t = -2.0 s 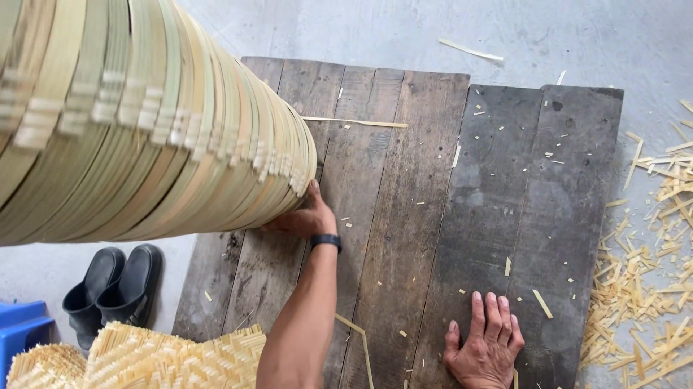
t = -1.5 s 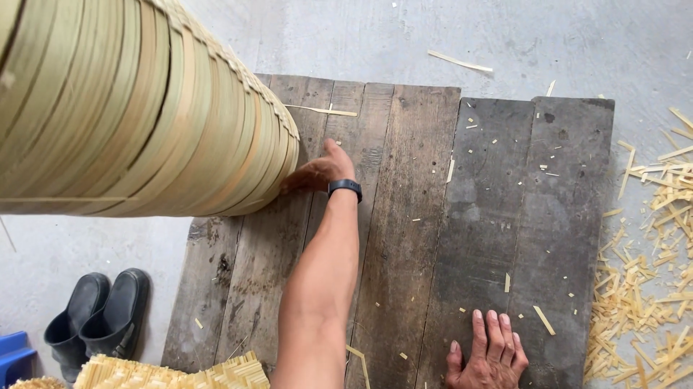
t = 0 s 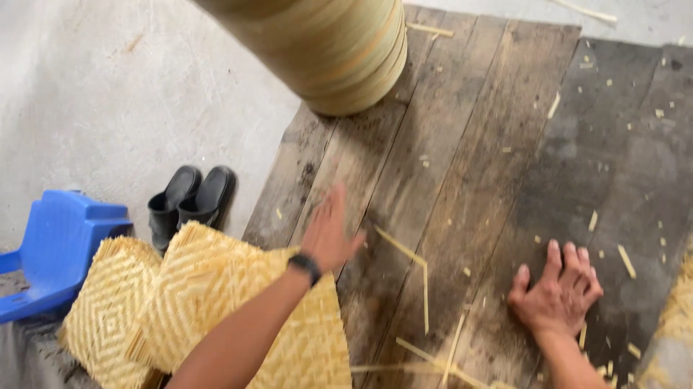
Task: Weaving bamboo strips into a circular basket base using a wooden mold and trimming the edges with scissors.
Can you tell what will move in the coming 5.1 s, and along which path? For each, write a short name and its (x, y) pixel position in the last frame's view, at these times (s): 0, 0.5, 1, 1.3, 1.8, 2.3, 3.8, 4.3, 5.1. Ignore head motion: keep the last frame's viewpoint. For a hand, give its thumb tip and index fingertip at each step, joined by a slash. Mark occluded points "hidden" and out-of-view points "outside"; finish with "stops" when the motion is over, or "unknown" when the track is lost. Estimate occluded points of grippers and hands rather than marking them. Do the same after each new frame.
woven bamboo mat: (290, 330) (279, 323) outside outside outside outside (455, 369) outside outside
left hand: (360, 235)/(327, 188) outside outside outside outside outside (399, 361)/(378, 343) outside outside
right hand: (525, 272)/(556, 245) outside outside outside outside outside unknown

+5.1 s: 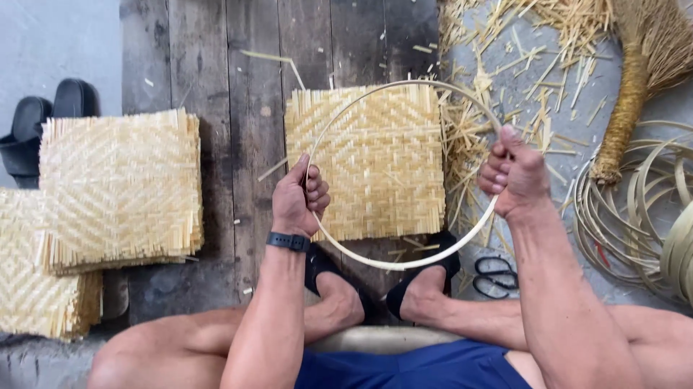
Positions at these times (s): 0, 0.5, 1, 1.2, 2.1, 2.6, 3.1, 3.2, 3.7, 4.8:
bamboo hoop: (405, 175) (425, 196) (420, 280) (424, 283) (375, 203) (382, 207) (364, 145) (363, 147) (366, 141) (366, 157)
left hand: (301, 152)/(312, 169) (334, 182)/(357, 178) (331, 191)/(360, 242) (332, 193)/(351, 242) (262, 155)/(269, 180) (280, 151)/(284, 179) (295, 139)/(289, 132) (299, 146)/(292, 135) (300, 151)/(295, 147) (299, 160)/(293, 155)
right hand: (509, 121)/(503, 147) (473, 144)/(500, 123) (354, 242)/(354, 226) (354, 234)/(359, 222) (474, 166)/(456, 149) (482, 143)/(476, 166) (432, 139)/(432, 128) (427, 138)/(429, 126) (429, 135)/(431, 131) (429, 147)/(433, 145)

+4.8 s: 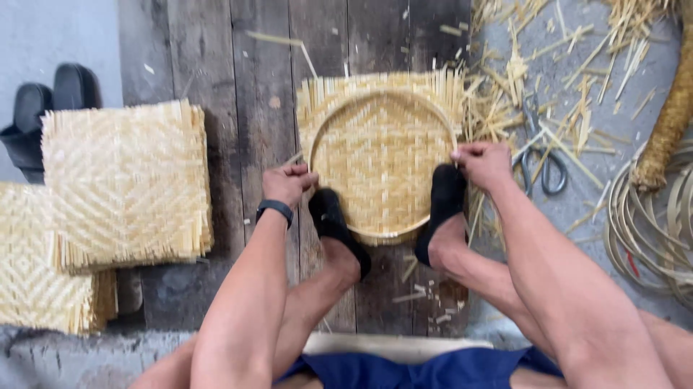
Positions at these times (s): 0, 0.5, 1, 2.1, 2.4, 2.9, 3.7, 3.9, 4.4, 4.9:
woven bamboo mat: (381, 157) (390, 132) (378, 145) (374, 164) (371, 134) (381, 174) (401, 169) (401, 161) (397, 153) (403, 156)
round wooden mold: hidden hidden hidden hidden hidden hidden (402, 170) (401, 162) (395, 155) (400, 157)
bamboo hoop: (383, 164) (392, 145) (378, 149) (374, 166) (371, 137) (381, 176) (402, 170) (401, 162) (395, 154) (401, 157)
grey-handled scissors: (538, 155) (538, 155) (538, 155) (538, 155) (538, 155) (538, 155) (507, 153) (497, 153) (531, 192) (526, 191)
left hand: (313, 171)/(306, 165) (376, 87)/(377, 86) (367, 71)/(363, 83) (294, 100)/(290, 103) (271, 131)/(263, 134) (296, 154)/(312, 164) (418, 160)/(343, 155) (433, 166)/(353, 151) (430, 178)/(397, 158) (422, 186)/(403, 170)
right hand: (453, 154)/(458, 150) (357, 214)/(358, 177) (381, 77)/(379, 79) (446, 91)/(444, 109) (559, 95)/(562, 102) (454, 146)/(436, 153) (496, 182)/(522, 168) (492, 184)/(508, 172) (508, 201)/(514, 210) (503, 200)/(511, 206)

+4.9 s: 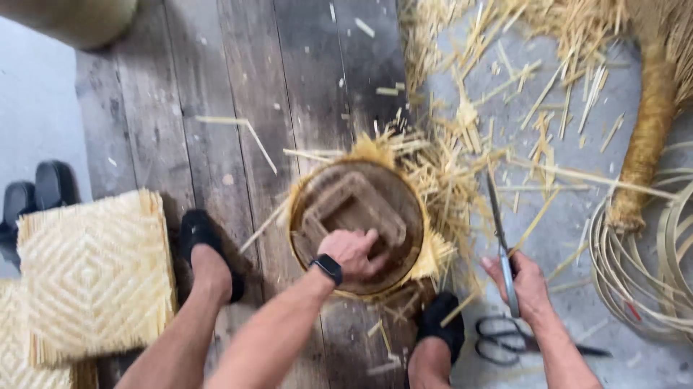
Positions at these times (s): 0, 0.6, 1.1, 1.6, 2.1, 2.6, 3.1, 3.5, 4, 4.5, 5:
grey-handled scissors: (504, 254) (445, 209) (443, 191) (449, 183) (444, 184) (442, 201) (432, 177) (429, 179) stops
left hand: (382, 257)/(365, 238) (398, 213)/(343, 188) (405, 234)/(363, 190) (394, 254)/(383, 195) (402, 243)/(372, 196) (408, 213)/(352, 194) (410, 231)/(364, 197) (407, 249)/(373, 200) (390, 267)/(377, 209) (380, 261)/(369, 210) (393, 226)/(345, 180)
right hand: (484, 260)/(497, 264) (449, 216)/(465, 211) (450, 197)/(464, 191) (455, 194)/(467, 184) (465, 191)/(470, 188) (457, 205)/(467, 206) (442, 190)/(458, 185) (443, 186)/(461, 179) (448, 177)/(458, 171) (442, 174)/(456, 173) (446, 182)/(452, 172)

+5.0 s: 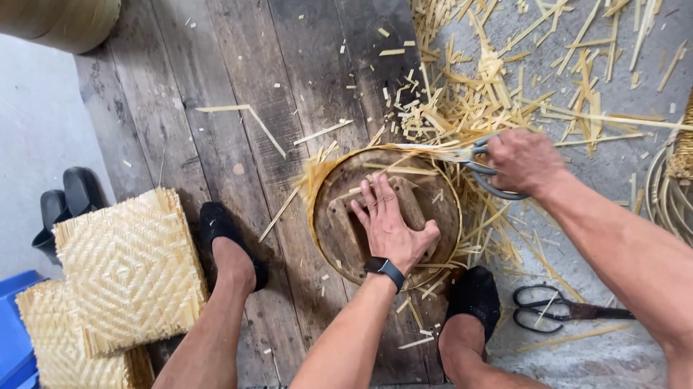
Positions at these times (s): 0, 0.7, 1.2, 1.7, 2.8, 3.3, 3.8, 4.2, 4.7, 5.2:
woven bamboo mat: (384, 218) (390, 218) (388, 218) (386, 212) (391, 218) (397, 222) (401, 229) (400, 227) stops
round wooden mold: (387, 218) (391, 220) (388, 218) (386, 212) (391, 218) (399, 223) (405, 230) (399, 228) stops
bamboo hoop: (387, 218) (391, 220) (388, 218) (386, 212) (391, 218) (397, 222) (401, 229) (400, 227) stops
grey-handled scissors: (468, 159) (473, 162) (481, 161) (474, 156) (461, 157) (553, 139) (566, 169) stops
left hand: (432, 221)/(374, 175) (420, 259)/(419, 192) (429, 248)/(403, 194) (430, 240)/(388, 195) (407, 274)/(406, 214) (408, 204)/(399, 201) (435, 167)/(425, 165) (348, 180)/(344, 177) (332, 238)/(328, 238) (367, 275)/(370, 281)
right hand: (494, 162)/(501, 150) (488, 161)/(504, 157) (502, 157)/(517, 164) (486, 156)/(504, 155) (480, 161)/(496, 159) (534, 165)/(574, 157) (460, 223)/(468, 226) (464, 248)/(469, 243) (459, 255)/(466, 248) (471, 253)/(476, 247)

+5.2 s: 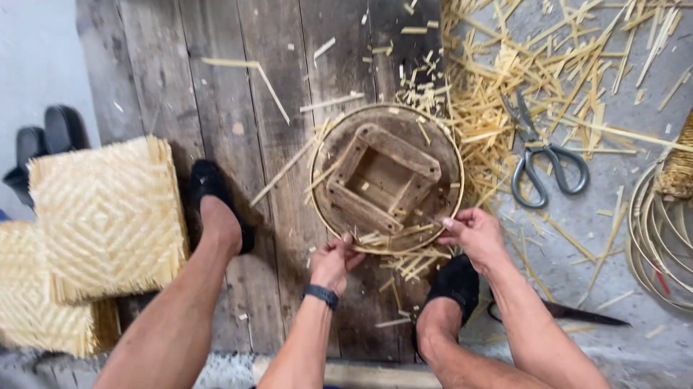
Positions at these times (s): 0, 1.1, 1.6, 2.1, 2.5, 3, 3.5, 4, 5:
woven bamboo mat: (387, 178) (311, 128) (306, 74) (173, 6) (194, 10) stops
round wooden mold: (387, 178) (459, 227) (436, 213) (421, 204) (413, 199) (414, 187) (418, 174) (403, 176) (366, 180)
bamboo hoop: (387, 178) (311, 128) (306, 74) (173, 6) (194, 10) stops
woven bamboo mat: (108, 217) (108, 217) (108, 217) (108, 217) (114, 217) (115, 223) (39, 227) (396, 220) (402, 217)
left hand: (346, 229)/(347, 235) (250, 131)/(253, 134) (358, 143)/(364, 119) (225, 96)/(225, 73) (208, 217)/(154, 196) (208, 234)/(161, 229) (90, 243)/(99, 244) (370, 290)/(373, 276) (391, 261)/(388, 259)
right hand: (448, 215)/(453, 211) (570, 268)/(490, 237) unknown

